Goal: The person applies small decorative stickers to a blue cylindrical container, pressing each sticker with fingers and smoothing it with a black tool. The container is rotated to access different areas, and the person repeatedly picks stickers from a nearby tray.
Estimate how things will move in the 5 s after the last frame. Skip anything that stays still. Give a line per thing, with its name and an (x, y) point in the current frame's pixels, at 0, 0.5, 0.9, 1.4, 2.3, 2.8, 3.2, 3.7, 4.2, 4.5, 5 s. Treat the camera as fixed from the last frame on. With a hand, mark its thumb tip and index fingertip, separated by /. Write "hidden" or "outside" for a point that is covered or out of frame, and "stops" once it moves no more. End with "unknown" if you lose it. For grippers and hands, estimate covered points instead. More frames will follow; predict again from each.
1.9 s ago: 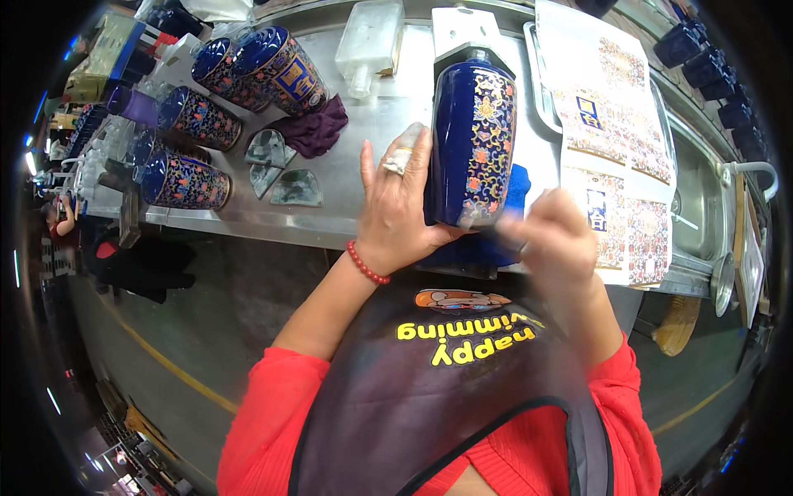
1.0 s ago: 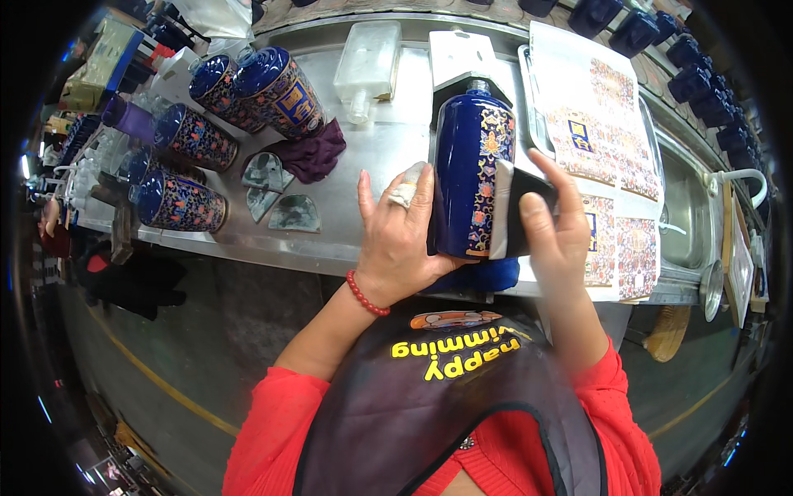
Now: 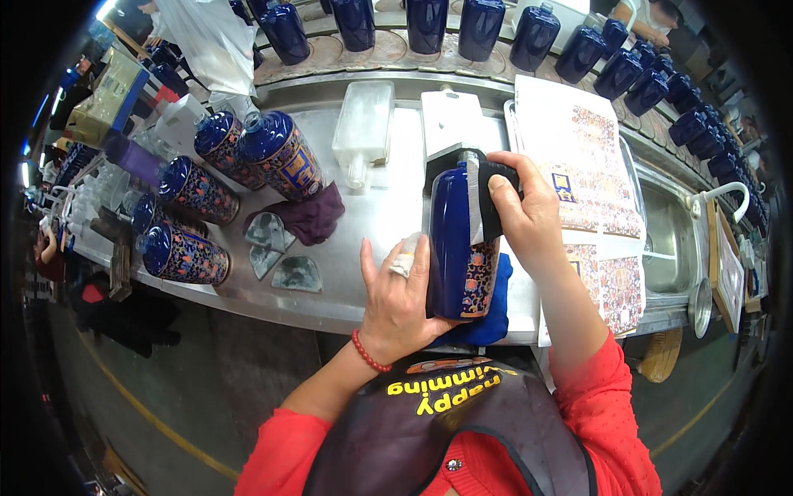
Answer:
black squeegee with cloth edge: (491, 200) (533, 219) (519, 203) (544, 232) (566, 244) (548, 230) stops
left hand: (471, 317)/(421, 235) (461, 311)/(418, 232) (466, 314)/(460, 242) (462, 332)/(425, 229) (452, 241)/(437, 194) (442, 215)/(453, 193) (444, 222)/(460, 202) (442, 220)/(461, 199) (438, 223)/(458, 198) (448, 220)/(460, 191) (451, 235)/(453, 193)
right hand: (495, 181)/(489, 160) (539, 201)/(532, 185) (519, 188)/(520, 170) (551, 215)/(548, 199) (576, 232)/(574, 209) (546, 231)/(550, 206) stops

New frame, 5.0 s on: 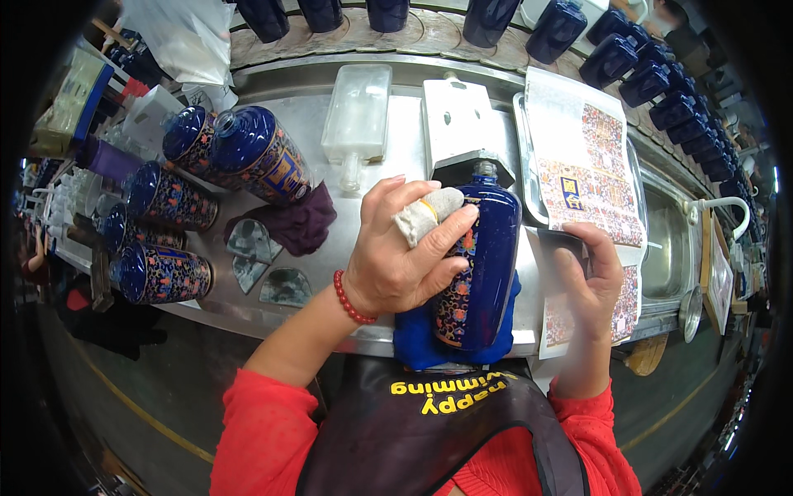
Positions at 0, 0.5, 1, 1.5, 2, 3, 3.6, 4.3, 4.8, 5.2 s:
floral patterned decal: (603, 134) (603, 134) (603, 134) (603, 134) (617, 140) (656, 224) (659, 292) (527, 344) (527, 332) (540, 344)
left hand: (465, 261)/(468, 212) (479, 309)/(482, 220) (441, 289)/(431, 202) (415, 267)/(401, 206) (410, 258)/(392, 202) (408, 255)/(390, 207) (457, 332)/(425, 265) (508, 299)/(500, 265) (493, 307)/(485, 292) (503, 317)/(479, 308)
right hand: (556, 254)/(564, 228) (561, 247)/(567, 223) (630, 165)/(625, 144) (607, 121)/(619, 127) (625, 124)/(632, 122) (671, 222)/(673, 227) (679, 184)/(672, 178) (565, 274)/(572, 272) (581, 290)/(589, 286) (596, 299)/(601, 294)

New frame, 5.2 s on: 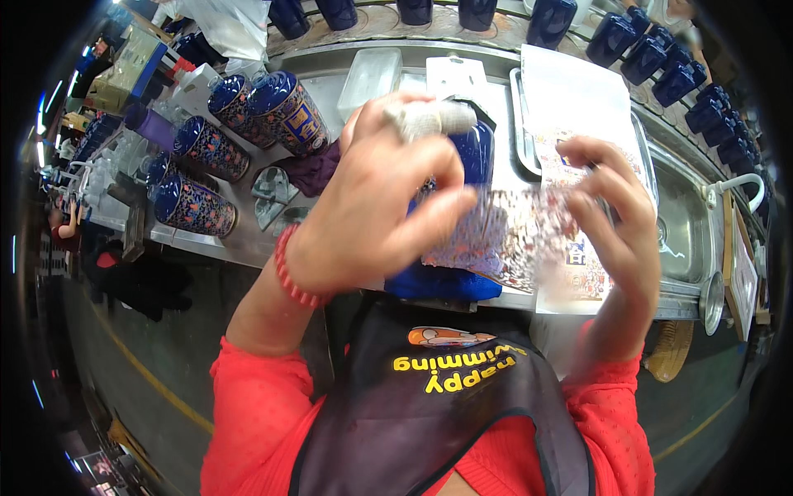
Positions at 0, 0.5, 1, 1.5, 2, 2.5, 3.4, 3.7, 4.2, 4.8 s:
floral patterned decal: (502, 236) (483, 199) (481, 199) (485, 191) (475, 192) (468, 192) stops
left hand: (457, 200)/(435, 192) (467, 138)/(450, 128) (479, 132)/(458, 122) (459, 232)/(449, 170) (469, 260)/(463, 202) (469, 262)/(465, 201) (417, 229)/(418, 183) (436, 238)/(422, 183) stops
right hand: (565, 201)/(575, 203) (530, 153)/(540, 164) (529, 153)/(536, 159) (538, 149)/(539, 141) (478, 194)/(477, 142) (471, 182)/(476, 134) (476, 201)/(481, 147) (469, 239)/(473, 181) stops

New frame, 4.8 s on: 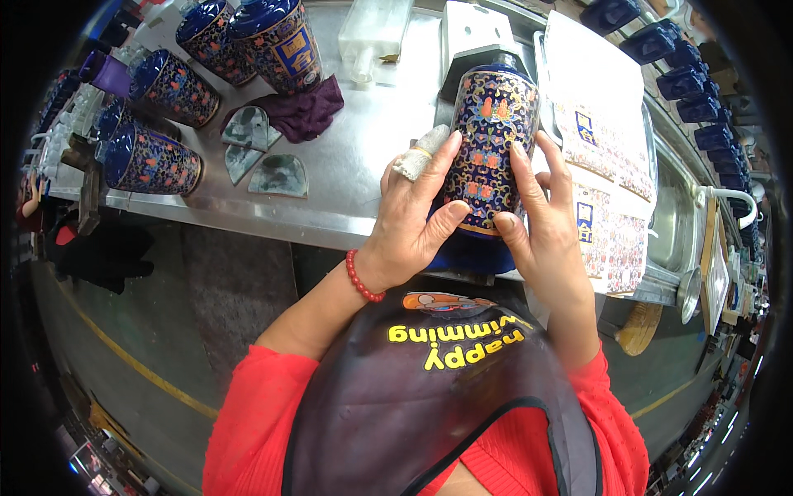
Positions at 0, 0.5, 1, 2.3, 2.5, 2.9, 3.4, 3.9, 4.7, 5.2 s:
black squeegee with cloth edge: hidden hidden hidden (499, 196) (544, 205) hidden hidden hidden hidden hidden
left hand: (468, 210)/(453, 137) (470, 211)/(454, 137) (486, 232)/(450, 136) (452, 224)/(439, 149) (473, 248)/(472, 176) (480, 236)/(475, 160) (484, 216)/(469, 141) (491, 223)/(487, 151) (498, 228)/(506, 165) (498, 229)/(508, 166)
right hand: (493, 212)/(510, 150) (489, 213)/(509, 148) (493, 215)/(513, 145) (513, 230)/(496, 208) (544, 222)/(541, 198) (549, 192)/(518, 145) (510, 194)/(513, 132) (496, 200)/(505, 135) (501, 203)/(508, 135) (503, 203)/(510, 136)

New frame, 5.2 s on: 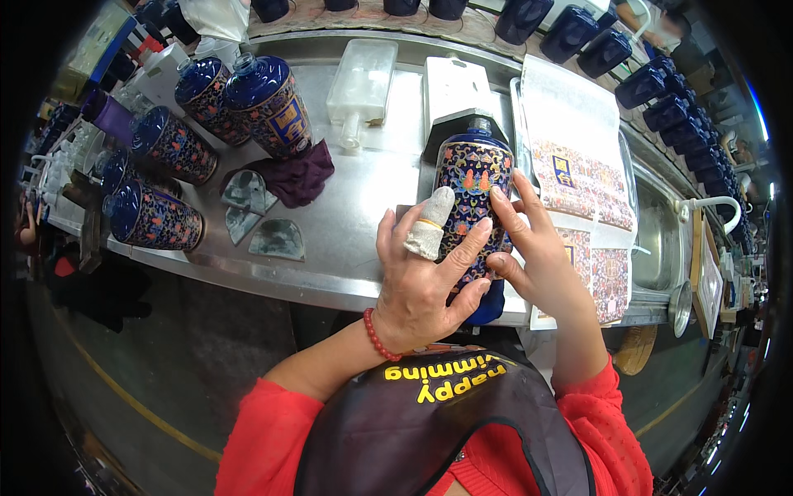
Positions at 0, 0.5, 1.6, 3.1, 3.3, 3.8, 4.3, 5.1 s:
black squeegee with cloth edge: hidden hidden hidden hidden hidden (534, 218) (519, 157) hidden
left hand: (480, 284)/(486, 227) (481, 286)/(484, 228) (474, 293)/(440, 207) (463, 289)/(433, 208) (464, 285)/(433, 207) (466, 318)/(485, 294) (485, 315)/(491, 264) (482, 205)/(483, 153)

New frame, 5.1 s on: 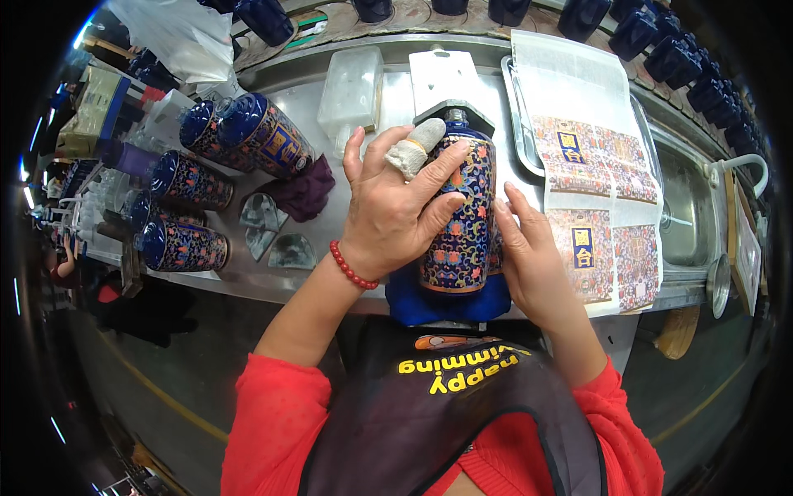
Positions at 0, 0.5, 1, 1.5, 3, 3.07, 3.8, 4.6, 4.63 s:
black squeegee with cloth edge: hidden hidden (511, 230) (518, 282) (514, 277) (515, 274) hidden hidden hidden
floral patterned decal: (462, 213) (461, 211) (463, 214) (456, 211) (456, 208) (457, 206) (445, 209) stops
left hand: (464, 200)/(460, 145) (466, 212)/(461, 146) (459, 210)/(451, 135) (453, 319)/(452, 268) (458, 306)/(459, 268) (468, 301)/(472, 260) (457, 289)/(442, 221) (463, 211)/(430, 136) (463, 210)/(430, 136)
right hand: (510, 249)/(492, 199) (481, 276)/(486, 222) (508, 234)/(507, 217) (508, 290)/(514, 275) (510, 278)/(516, 265) (510, 277)/(517, 264) (476, 265)/(490, 206) (477, 203)/(492, 145) (477, 204)/(493, 145)

